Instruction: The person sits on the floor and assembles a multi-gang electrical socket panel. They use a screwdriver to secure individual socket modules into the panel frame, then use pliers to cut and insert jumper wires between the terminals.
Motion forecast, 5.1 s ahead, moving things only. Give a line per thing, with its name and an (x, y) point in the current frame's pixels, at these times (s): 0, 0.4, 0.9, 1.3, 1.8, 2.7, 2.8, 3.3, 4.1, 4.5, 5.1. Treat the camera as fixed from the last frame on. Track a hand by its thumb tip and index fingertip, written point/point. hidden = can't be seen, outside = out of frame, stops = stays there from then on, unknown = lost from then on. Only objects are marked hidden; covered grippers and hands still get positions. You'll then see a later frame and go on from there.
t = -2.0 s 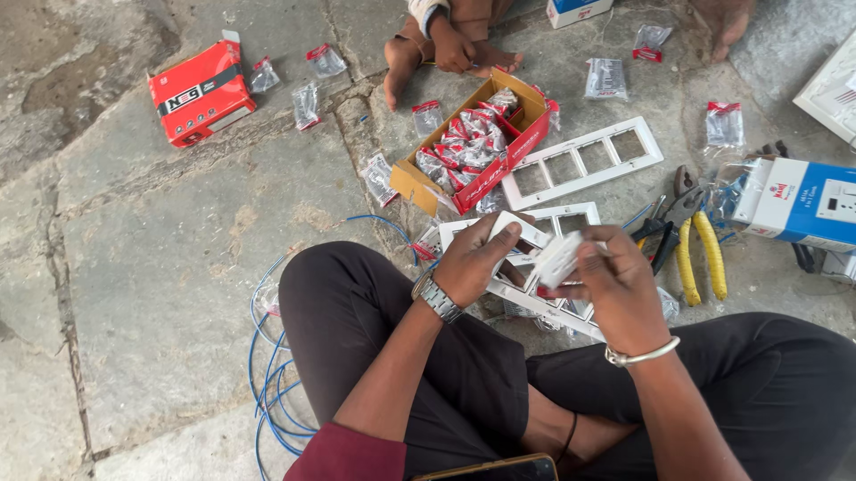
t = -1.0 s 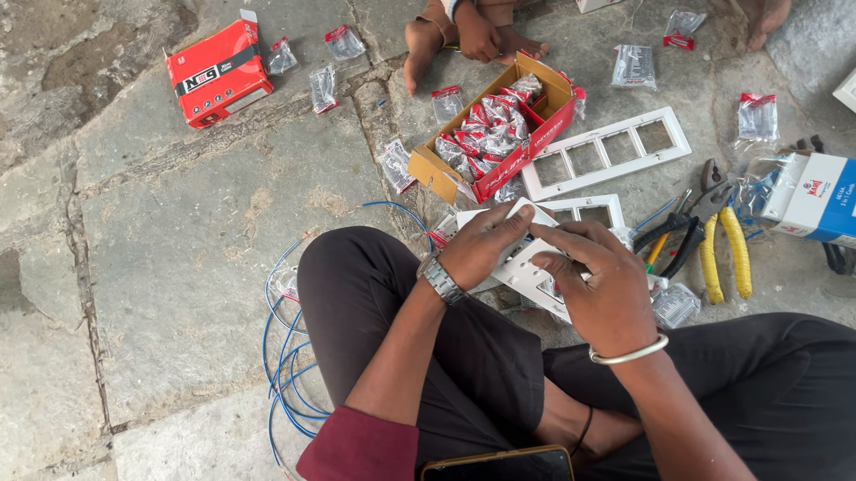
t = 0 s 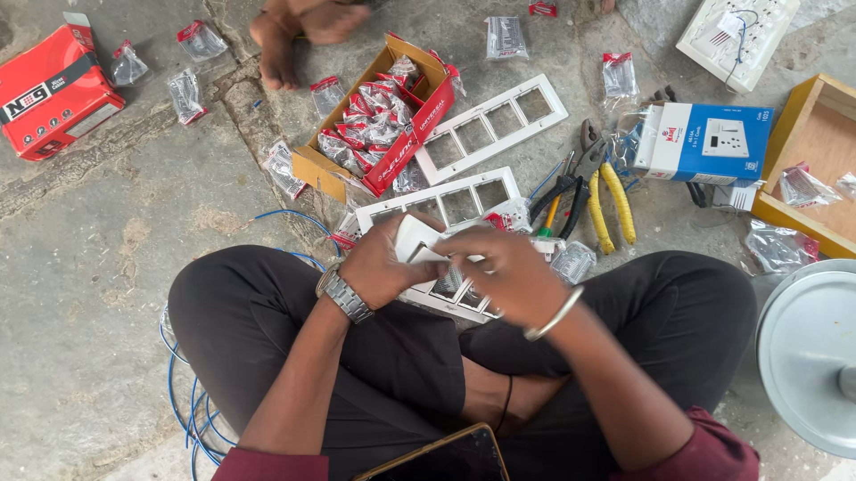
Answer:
white four-gang socket panel box: (448, 274) (422, 268) (423, 271) (432, 275) (418, 283) (427, 280) stops
white socket module: (425, 251) (378, 257) (386, 257) (396, 259) (387, 247) (398, 266) stops
yellow screwdriver: hidden hidden hidden hidden (422, 237) (472, 271) (477, 277) (478, 275) (476, 257) (487, 268) (486, 270)
switch in red and clear packet: (508, 219) (508, 219) (514, 215) (491, 212) stops
left hand: (447, 273)/(442, 232) (402, 262)/(397, 224) (407, 275)/(408, 232) (415, 274)/(408, 236) (409, 269)/(402, 235) (424, 284)/(410, 254) (425, 286)/(410, 246) (427, 287)/(408, 253) (427, 283)/(407, 248) (425, 283)/(408, 254) (426, 281)/(404, 254)
right hand: (464, 266)/(444, 253) (544, 251)/(545, 244) (518, 244)/(524, 242) (524, 231)/(540, 232) (406, 252)/(414, 228) (472, 278)/(471, 257) (470, 288)/(466, 261) (471, 289)/(465, 262) (459, 269)/(461, 248) (475, 280)/(473, 258) (471, 283)/(469, 263)

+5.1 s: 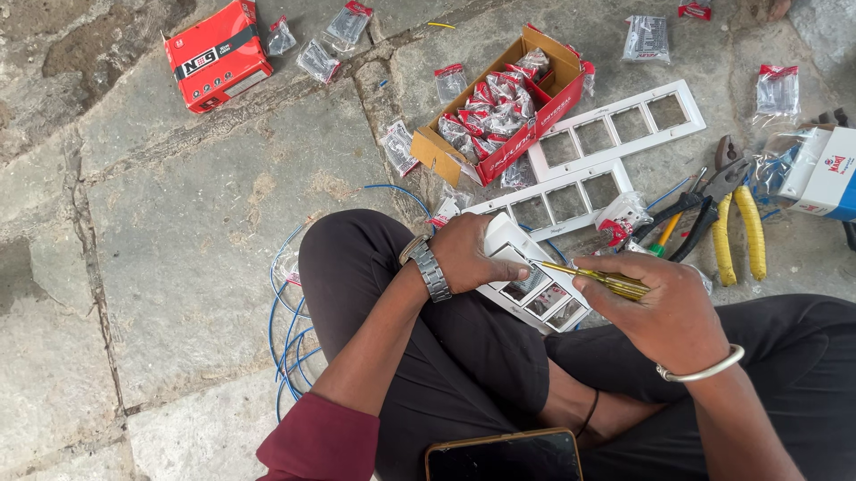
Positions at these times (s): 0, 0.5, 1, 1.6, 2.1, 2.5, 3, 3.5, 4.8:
white four-gang socket panel box: (531, 277) (529, 277) (535, 279) (531, 281) (536, 280) (525, 254) (569, 237) (545, 253) (545, 253)
white socket module: (507, 257) (505, 257) (506, 256) (513, 259) (514, 257) (482, 228) (514, 221) (479, 247) (479, 247)
white socket module: (653, 265) (653, 265) (653, 265) (653, 265) (653, 265) (667, 268) (678, 270) (610, 209) (625, 213)
yellow screwdriver: (598, 278) (594, 280) (583, 269) (546, 250) (556, 243) (658, 211) (654, 223) (649, 238) (670, 244)
clear socket wrapper with red top: (651, 264) (651, 264) (651, 264) (651, 264) (651, 264) (665, 266) (677, 268) (612, 207) (625, 213)
left hand: (526, 278)/(504, 247) (524, 280)/(501, 251) (521, 277)/(506, 252) (523, 263)/(510, 217) (507, 282)/(515, 214) (481, 249)/(461, 194) (518, 215)/(508, 191) (622, 234)/(607, 197) (593, 206)/(590, 201)
right hand: (580, 288)/(580, 268) (578, 291)/(577, 268) (567, 279)/(569, 261) (526, 270)/(543, 245) (527, 260)/(542, 245) (645, 235)/(638, 205) (668, 282)/(693, 272) (619, 244)/(635, 212) (666, 217)/(651, 227)

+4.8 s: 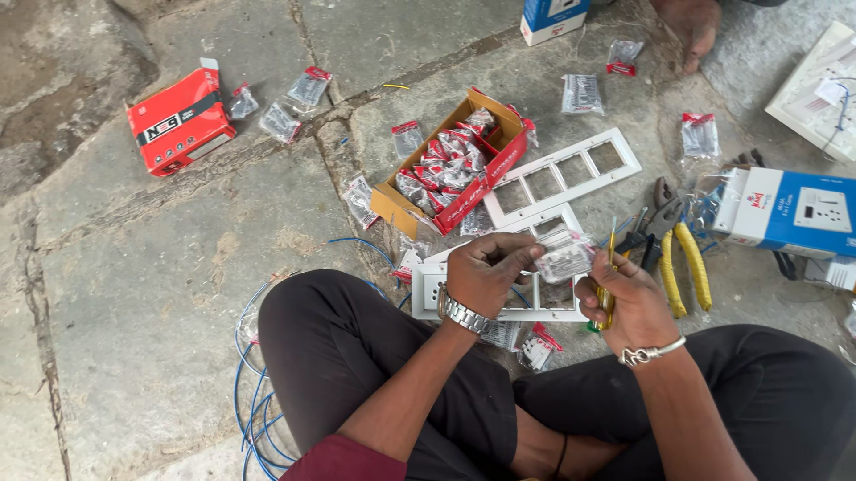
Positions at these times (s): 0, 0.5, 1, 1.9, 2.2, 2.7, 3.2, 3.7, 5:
white four-gang socket panel box: (506, 293) (506, 293) (506, 293) (506, 293) (506, 293) (506, 293) (506, 293) (506, 293) (529, 320)
white socket module: (435, 291) (435, 291) (435, 291) (435, 291) (435, 291) (435, 291) (435, 291) (435, 291) (459, 311)
white socket module: (562, 257) (576, 250) (569, 267) (550, 260) (568, 268) (551, 275) (530, 266) (564, 273) (598, 322)
yellow screwdriver: (607, 278) (596, 285) (610, 290) (593, 289) (620, 265) (630, 286) (647, 284) (619, 263) (644, 296)
clear socket wrapper with red top: (564, 254) (573, 248) (568, 265) (545, 259) (565, 267) (562, 270) (586, 252) (703, 229) (703, 229)
left hand: (536, 249)/(534, 243) (524, 247)/(530, 242) (543, 268)/(539, 258) (495, 228)/(504, 245) (527, 264)/(510, 264) (501, 224)/(545, 240) (512, 238)/(537, 250) (559, 282)/(555, 262) (566, 364)/(590, 277)
right hand: (600, 254)/(589, 263) (598, 264)/(599, 252) (617, 249)/(602, 265) (579, 262)/(567, 269) (603, 257)/(592, 270) (587, 273)/(599, 277) (621, 262)/(632, 263) (593, 264)/(589, 256) (614, 316)/(620, 294)

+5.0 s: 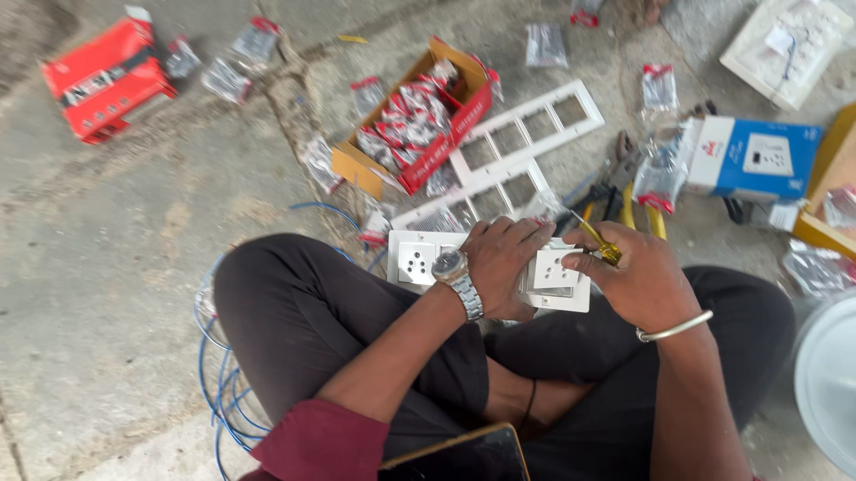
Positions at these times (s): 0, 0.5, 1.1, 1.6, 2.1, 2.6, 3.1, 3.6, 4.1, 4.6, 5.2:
white four-gang socket panel box: (488, 270) (502, 291) (498, 295) (498, 299) (512, 304) (525, 311) (532, 310) (535, 311) (527, 305) (531, 314) (525, 307)
white socket module: (416, 263) (433, 280) (426, 285) (425, 295) hidden hidden hidden hidden hidden hidden hidden
white socket module: (555, 269) (574, 297) (569, 303) (569, 295) (592, 319) (609, 330) (618, 333) (620, 333) (612, 331) (608, 332) (594, 317)
yellow screwdriver: (598, 242) (622, 276) (615, 282) (599, 291) (640, 331) (677, 328) (670, 371) (663, 372) (644, 361) (631, 353) (653, 286)
left hand: (524, 315)/(547, 227) (547, 340)/(569, 257) (555, 345)/(577, 256) (591, 327)/(575, 265) (600, 330)/(598, 287) (610, 340)/(613, 302) (605, 341)/(616, 308) (607, 337)/(618, 309) (604, 335)/(610, 310) (611, 339)/(614, 300) (595, 332)/(603, 286)
right hand: (570, 263)/(576, 242) (587, 290)/(599, 275) (581, 293)/(592, 278) (578, 294)/(589, 285) (628, 330)/(633, 307) (681, 351)/(692, 333) (649, 375)/(658, 349) (638, 373)/(645, 349) (627, 364)/(639, 352) (610, 355)/(625, 348) (604, 305)/(653, 302)

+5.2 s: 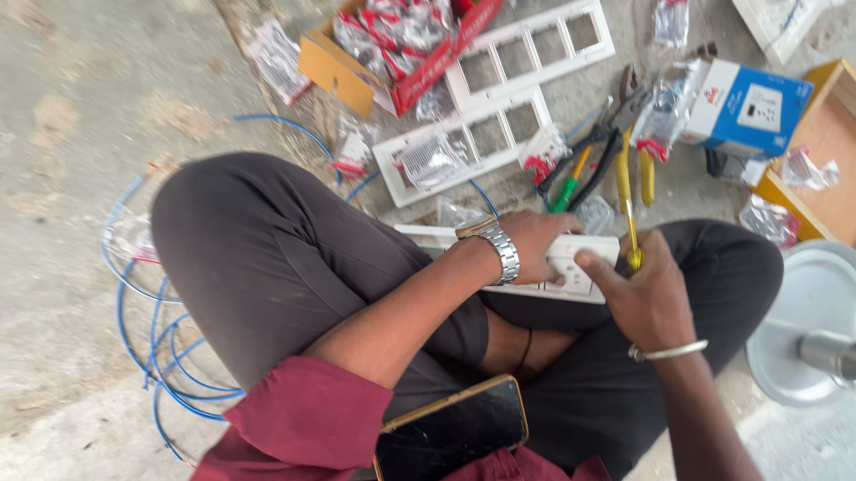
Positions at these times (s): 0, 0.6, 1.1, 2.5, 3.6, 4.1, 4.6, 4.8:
white four-gang socket panel box: (508, 262) (519, 248) (521, 242) (513, 349) (511, 308) stops
white socket module: (572, 273) (577, 259) (576, 250) (544, 389) (526, 381) stops
yellow screwdriver: (633, 243) (631, 227) (616, 223) (561, 138) (541, 129) (543, 135) (542, 137) (533, 134)
switch in red and clear packet: (543, 152) (543, 152) (543, 152) (536, 151) (484, 134) (493, 135) (509, 156) (503, 165)
left hand: (564, 287)/(573, 241) (548, 267)/(541, 235) (559, 269)/(535, 233) (521, 331)/(512, 269) (486, 144)/(474, 128) (488, 125)/(478, 119) (489, 142)/(481, 127) (491, 139)/(482, 131)
right hand: (585, 261)/(627, 259) (594, 246)/(605, 248) (580, 240)/(596, 235) (533, 179)/(538, 119) (521, 139)/(522, 149) (515, 148)/(514, 140) (522, 144)/(513, 125) (514, 144)/(509, 140)

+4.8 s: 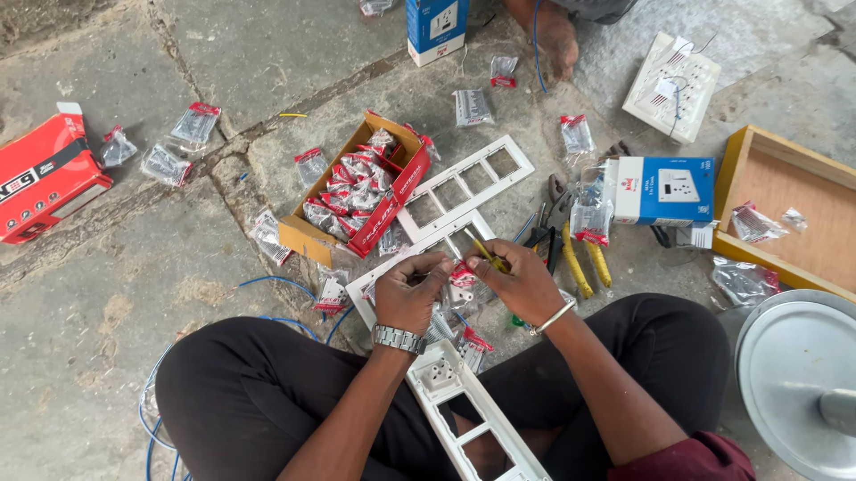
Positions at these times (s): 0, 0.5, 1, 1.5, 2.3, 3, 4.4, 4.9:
switch in red and clear packet: (463, 285) (461, 280) (449, 266) (447, 260) (450, 275) (449, 267) (460, 290) (465, 283)
left hand: (450, 265)/(445, 259) (450, 263)/(447, 254) (454, 266)/(440, 252) (454, 264)/(438, 240) (462, 270)/(446, 248) (466, 276)/(435, 250) (449, 269)/(457, 267) (452, 271)/(452, 263)

